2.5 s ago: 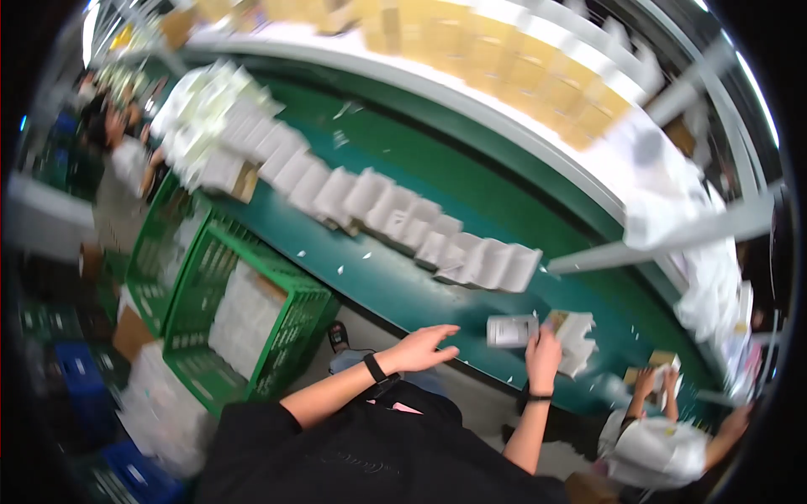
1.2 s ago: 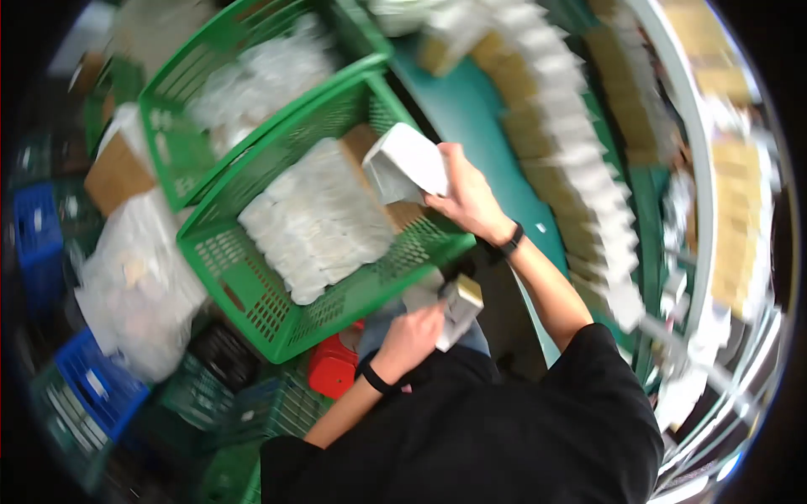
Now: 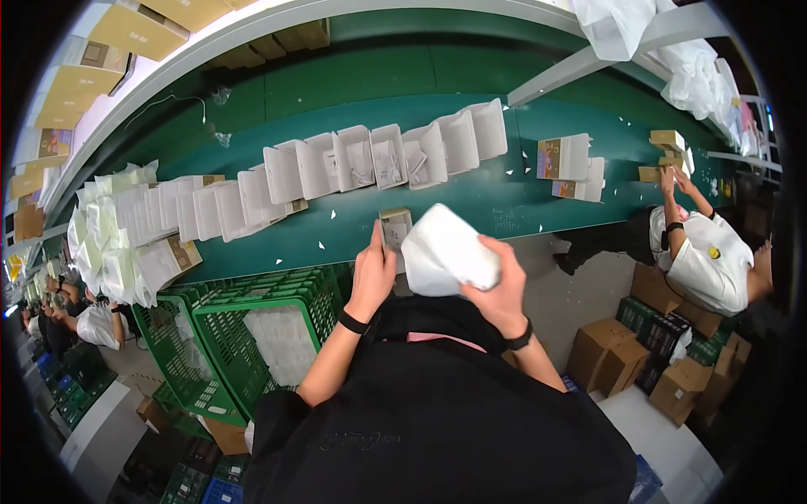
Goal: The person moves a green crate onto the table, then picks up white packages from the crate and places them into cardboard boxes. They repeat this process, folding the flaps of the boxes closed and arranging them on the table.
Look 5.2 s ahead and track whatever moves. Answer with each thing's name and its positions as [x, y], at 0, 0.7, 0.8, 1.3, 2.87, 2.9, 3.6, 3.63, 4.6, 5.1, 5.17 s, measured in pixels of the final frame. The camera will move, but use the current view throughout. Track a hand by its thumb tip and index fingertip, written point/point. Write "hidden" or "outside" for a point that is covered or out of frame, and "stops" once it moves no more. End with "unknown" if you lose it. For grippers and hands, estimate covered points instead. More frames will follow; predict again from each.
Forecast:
open tan cardboard box: [395, 234] [392, 226] [393, 226] [400, 222] [409, 226] [412, 228] [411, 241] [410, 242] [402, 241] [391, 255] [389, 255]
white wrapped package: [448, 252] [413, 249] [414, 248] [425, 236] [395, 220] [398, 224] [403, 232] [403, 233] [409, 236] [390, 250] [388, 252]
left hand: [388, 248]/[378, 220] [382, 248]/[368, 215] [387, 247]/[370, 214] [389, 245]/[373, 212] [394, 250]/[379, 210] [395, 250]/[381, 210] [391, 237]/[390, 217] [391, 231]/[389, 209] [392, 239]/[384, 233] [382, 253]/[378, 247] [376, 253]/[374, 245]
right hand: [466, 274]/[484, 236] [430, 257]/[434, 223] [431, 257]/[436, 225] [445, 243]/[450, 212] [412, 234]/[419, 208] [412, 236]/[421, 209] [410, 239]/[425, 205] [411, 240]/[426, 207] [411, 256]/[423, 223] [398, 262]/[397, 233] [394, 262]/[391, 232]

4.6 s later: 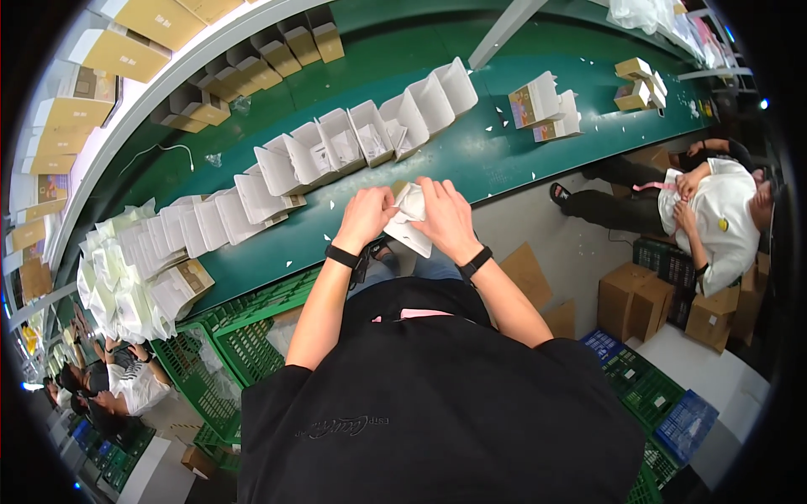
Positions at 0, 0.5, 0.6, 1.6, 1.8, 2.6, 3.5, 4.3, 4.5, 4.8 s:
open tan cardboard box: [406, 217] [398, 232] [396, 234] [407, 236] [424, 224] [504, 158] [542, 106] stops
white wrapped package: [410, 203] [395, 220] [394, 223] [412, 225] [432, 210] [515, 147] [569, 95] hidden hidden hidden
left hand: [395, 211]/[387, 207] [388, 225]/[383, 220] [382, 227]/[380, 220] [387, 232]/[381, 217] [408, 220]/[403, 205] [507, 144]/[498, 130] [485, 144]/[484, 144] [255, 229]/[265, 222] [303, 220]/[296, 214] [321, 155]/[283, 141]
right hand: [416, 221]/[419, 185] [405, 231]/[398, 202] [402, 232]/[393, 204] [432, 239]/[434, 239] [454, 221]/[457, 216] [524, 147]/[522, 146] [504, 87]/[501, 70] [491, 100]/[476, 103] [496, 135]/[496, 126] [446, 107]/[458, 81]

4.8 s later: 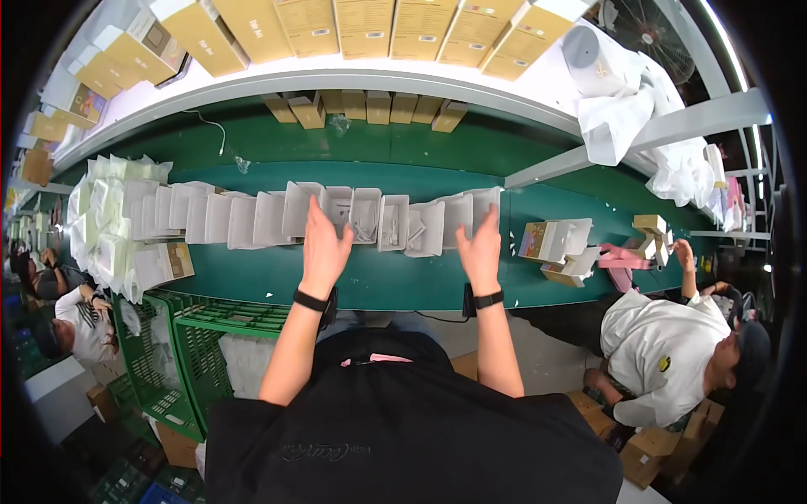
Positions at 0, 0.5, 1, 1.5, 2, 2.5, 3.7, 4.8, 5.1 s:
pair of open cardboard boxes: [472, 217] [469, 219] [493, 234] [456, 294] [287, 333] [178, 263] [181, 273] stops
open tan cardboard box: [425, 228] [425, 228] [425, 228] [425, 228] [425, 228] [425, 228] [340, 304] [208, 278] [208, 278]
pair of open cardboard boxes: [380, 219] [380, 219] [380, 219] [380, 219] [380, 219] [380, 219] [380, 219] [348, 299] [256, 289]
left hand: [342, 222]/[314, 193] [337, 209]/[308, 191] [335, 218]/[328, 198] [435, 318]/[434, 309] [279, 366]/[280, 347] [194, 289]/[206, 277] [324, 313]/[325, 300] [203, 307]/[206, 298] [191, 297]/[210, 283]
right hand: [467, 224]/[488, 204] [469, 221]/[470, 215] [497, 243]/[492, 227] [471, 312]/[463, 309] [303, 340]/[303, 338] [182, 274]/[184, 274] [388, 290]/[378, 276] [354, 308]/[361, 305] [253, 307]/[258, 306]

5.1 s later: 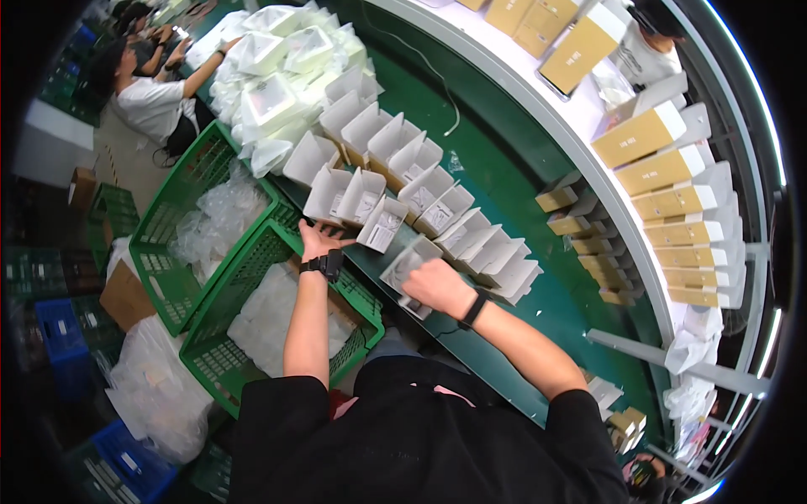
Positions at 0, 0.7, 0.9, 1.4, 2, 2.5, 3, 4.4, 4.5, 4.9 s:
pair of open cardboard boxes: [412, 273] [387, 240] [396, 256] stops
row of open tan cardboard boxes: [589, 243] [589, 243] [589, 243] [589, 243] [582, 238] [591, 271] [580, 308] [553, 310] stops
white wrapped package: hidden hidden hidden hidden hidden hidden hidden [333, 326] [335, 326] [345, 312]
left hand: [303, 215]/[324, 219] [334, 281]/[340, 279] [478, 340]/[478, 331] [541, 194]/[531, 188] [535, 174]/[536, 174] [550, 191]/[545, 196] [534, 248]/[539, 247] [341, 332]/[340, 322] [340, 332]/[340, 323] [352, 307]/[347, 302]
right hand: [415, 290]/[422, 293] [418, 273]/[417, 265] [578, 292]/[587, 281] [615, 305]/[612, 295] [614, 283]/[609, 276] [601, 328]/[596, 318] [584, 371]/[581, 359] [321, 377]/[322, 374] [294, 394]/[294, 392] [279, 416]/[278, 413]

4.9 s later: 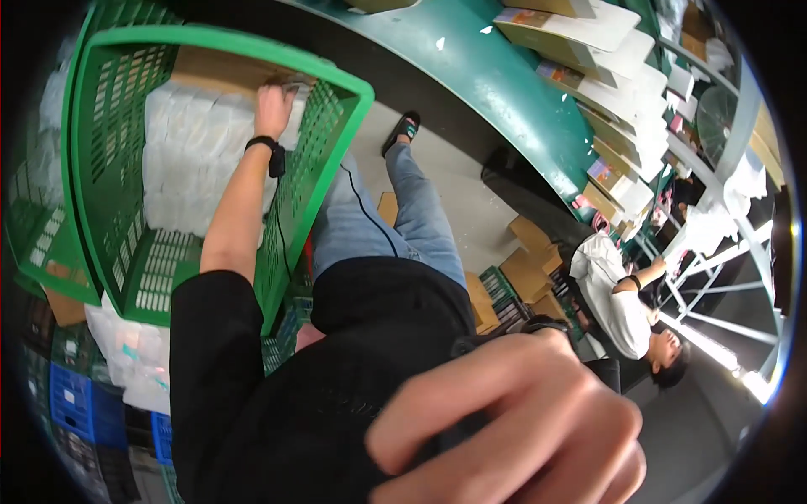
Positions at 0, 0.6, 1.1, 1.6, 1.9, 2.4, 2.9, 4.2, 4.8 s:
white wrapped package: [285, 111] [224, 158] [401, 263] [648, 219] [654, 207] [650, 221] [664, 215] [651, 168] [645, 151]
left hand: [294, 100]/[283, 94] [200, 149]/[198, 138] [328, 289]/[343, 188] [653, 226]/[638, 179] [669, 220]/[653, 190] [661, 198]/[641, 187] [670, 217]/[669, 187] [641, 173]/[634, 171] [644, 164]/[638, 154]
right hand: outside [436, 256]/[422, 205] [470, 323]/[458, 300] [655, 228]/[654, 216] [660, 205]/[651, 187] [675, 225]/[653, 180] [674, 221]/[657, 187] [646, 167]/[655, 169] [645, 159]/[644, 152]

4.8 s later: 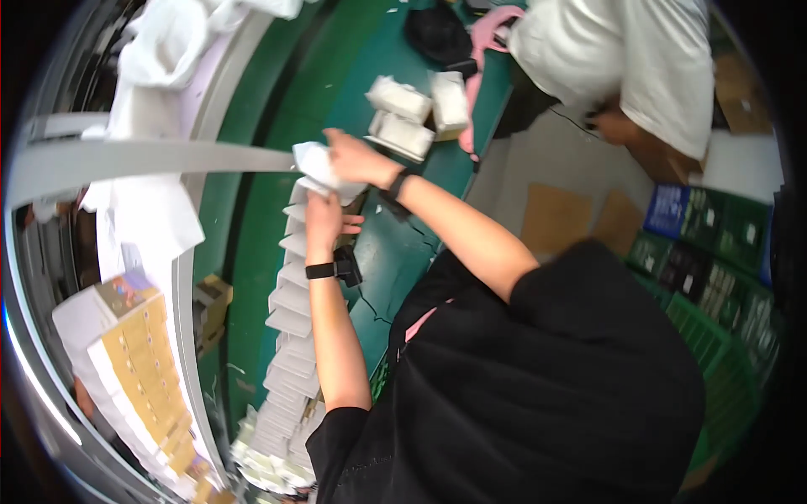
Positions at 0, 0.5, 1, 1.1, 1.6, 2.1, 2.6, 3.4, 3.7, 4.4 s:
white wrapped package: [320, 165] [367, 163] [382, 170] [380, 163] [371, 169] [376, 176] [351, 179] stops
left hand: [336, 195]/[334, 192] [393, 185]/[377, 157] [397, 185]/[389, 160] [396, 182]/[390, 159] [395, 183]/[383, 163] [393, 187]/[379, 170] [363, 187]/[346, 166] [371, 191]/[355, 170] [369, 190]/[357, 169] [366, 194]/[354, 176]
right hand: [329, 160]/[324, 141] [388, 198]/[393, 178] [403, 202]/[409, 169] [405, 196]/[412, 165] [397, 201]/[400, 168] [405, 205]/[403, 168] [374, 202]/[373, 168] [373, 175]/[372, 177] [379, 201]/[384, 187] [376, 198]/[383, 193]

